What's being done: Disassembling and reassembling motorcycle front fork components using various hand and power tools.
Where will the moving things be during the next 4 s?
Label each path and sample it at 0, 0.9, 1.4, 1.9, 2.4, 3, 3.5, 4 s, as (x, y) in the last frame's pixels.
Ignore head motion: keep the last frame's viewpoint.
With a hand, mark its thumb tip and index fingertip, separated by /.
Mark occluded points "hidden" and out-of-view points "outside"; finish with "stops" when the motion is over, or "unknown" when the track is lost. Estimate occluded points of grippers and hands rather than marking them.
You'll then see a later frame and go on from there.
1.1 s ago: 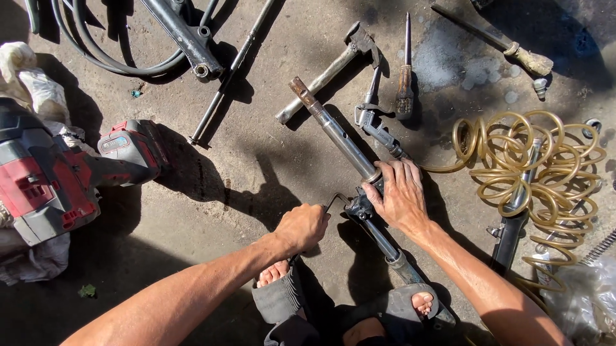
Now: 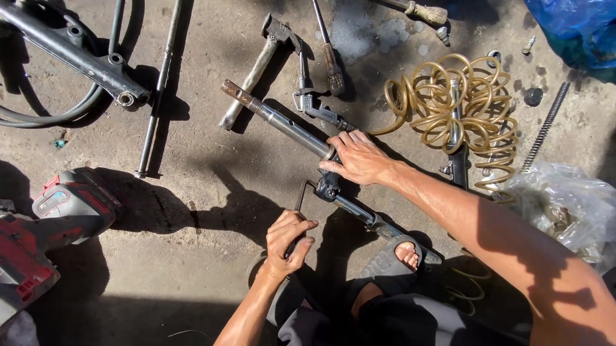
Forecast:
L-shaped hex key: (298, 204) (291, 205) (294, 241) (344, 209) (328, 155) (336, 153) (334, 158) (321, 148)
left hand: (314, 241)/(312, 224) (296, 275)/(302, 230) (197, 295)/(201, 256) (276, 228)/(299, 187) (305, 162)/(297, 151) (316, 176)/(316, 177) (312, 179)/(312, 176) (291, 165)/(291, 157)
right hand: (321, 164)/(329, 142) (312, 215)/(297, 198) (286, 213)/(295, 207) (302, 198)/(295, 196) (333, 152)/(347, 142) (358, 130)/(352, 140) (365, 134)/(357, 142) (359, 124)/(348, 135)

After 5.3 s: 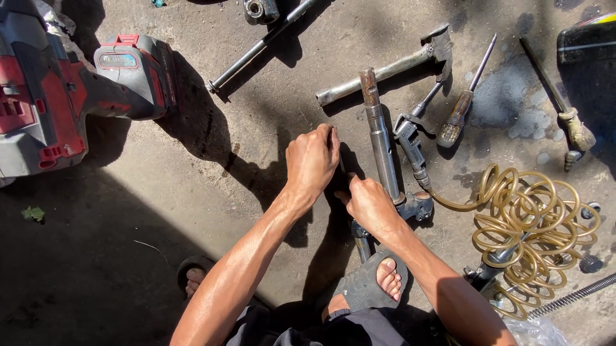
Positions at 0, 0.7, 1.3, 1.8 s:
L-shaped hex key: (342, 168) (342, 167) (338, 166) (325, 159)
left hand: (338, 135)/(337, 129) (347, 121)/(348, 125) (342, 138)/(318, 144) (324, 153)/(312, 127)
right hand: (351, 195)/(354, 189) (349, 200)/(354, 185) (343, 194)/(345, 180) (328, 193)/(328, 180)

